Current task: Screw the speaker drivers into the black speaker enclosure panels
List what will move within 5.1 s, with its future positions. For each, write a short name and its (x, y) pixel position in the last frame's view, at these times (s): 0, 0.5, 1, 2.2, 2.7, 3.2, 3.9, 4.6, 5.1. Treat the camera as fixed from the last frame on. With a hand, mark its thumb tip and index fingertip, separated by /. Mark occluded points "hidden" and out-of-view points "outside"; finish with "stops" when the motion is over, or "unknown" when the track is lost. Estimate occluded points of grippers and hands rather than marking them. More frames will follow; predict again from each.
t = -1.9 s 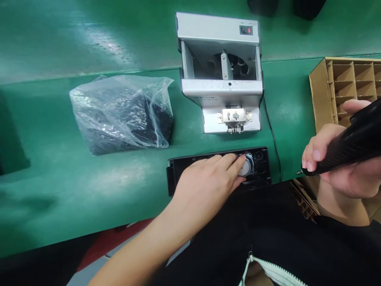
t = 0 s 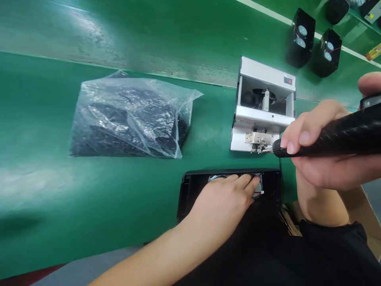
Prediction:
black electric screwdriver: (336, 137) (301, 125) (374, 189) (323, 169) (334, 186) (335, 185) (322, 123) (330, 215) (313, 211)

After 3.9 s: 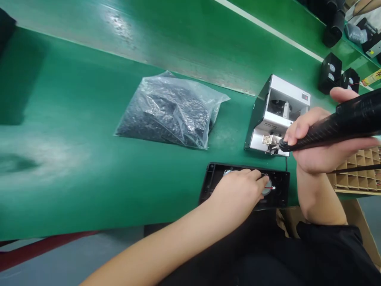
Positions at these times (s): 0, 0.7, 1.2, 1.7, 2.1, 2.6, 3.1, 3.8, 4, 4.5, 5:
black electric screwdriver: (336, 126) (334, 203) (321, 198) (319, 199) (320, 200) (356, 197) (340, 200) (332, 195) (330, 194) (331, 194) (339, 198)
left hand: (257, 195)/(264, 182) (258, 191)/(261, 182) (259, 193)/(261, 184) (260, 194)/(262, 184) (261, 191)/(262, 183) (271, 157)/(267, 155) (268, 151)/(268, 155) outside/(208, 2) (253, 40)/(244, 44) (275, 91)/(271, 83) (274, 93)/(270, 87)
right hand: outside/(331, 96) outside/(347, 179) (371, 228)/(333, 178) (354, 219)/(323, 174) (365, 233)/(329, 176) outside/(341, 174) (364, 230)/(323, 175) (355, 223)/(317, 169) (352, 220)/(315, 168) (349, 218)/(316, 170) (362, 228)/(319, 172)

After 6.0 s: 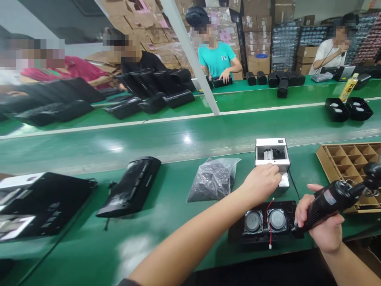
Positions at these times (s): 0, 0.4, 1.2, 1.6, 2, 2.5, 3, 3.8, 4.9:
black electric screwdriver: (326, 204) (333, 197) (332, 218) (322, 227) (312, 214) (305, 207) (298, 208) (301, 217) hidden
left hand: (276, 179)/(274, 183) (272, 194)/(272, 191) (292, 229)/(292, 233) (292, 233)/(289, 237) (275, 218)/(277, 214) (278, 218)/(279, 218) (279, 219)/(281, 218) (276, 222)/(281, 220) (288, 234)/(287, 225)
right hand: (342, 224)/(310, 187) (351, 217)/(314, 184) outside/(347, 185) (372, 253)/(339, 197) (342, 236)/(317, 189) (342, 222)/(301, 185) (332, 221)/(293, 188) (342, 262)/(301, 201) unknown

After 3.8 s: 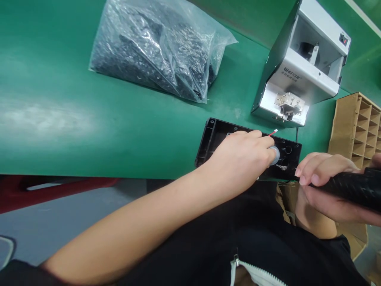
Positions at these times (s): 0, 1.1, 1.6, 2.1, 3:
black electric screwdriver: (348, 185) hidden hidden (356, 183) (347, 189)
left hand: (260, 159)/(266, 159) (271, 174)/(275, 167) (287, 178)/(287, 181) (262, 160)/(267, 154) (257, 157)/(265, 159)

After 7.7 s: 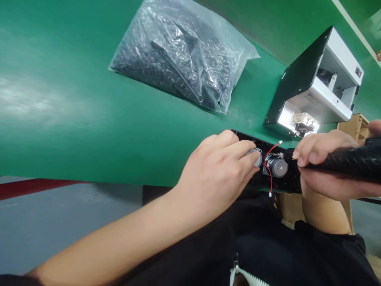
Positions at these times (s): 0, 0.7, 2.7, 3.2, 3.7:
black electric screwdriver: (345, 160) (345, 161) hidden outside (357, 226)
left hand: (257, 164)/(254, 160) (257, 162)/(254, 161) (245, 175)/(236, 133) (249, 180)/(240, 134) (253, 187)/(244, 136)
right hand: outside/(371, 123) outside unknown

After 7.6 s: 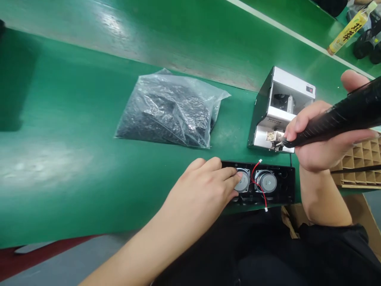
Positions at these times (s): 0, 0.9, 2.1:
black electric screwdriver: hidden (314, 146) (289, 156)

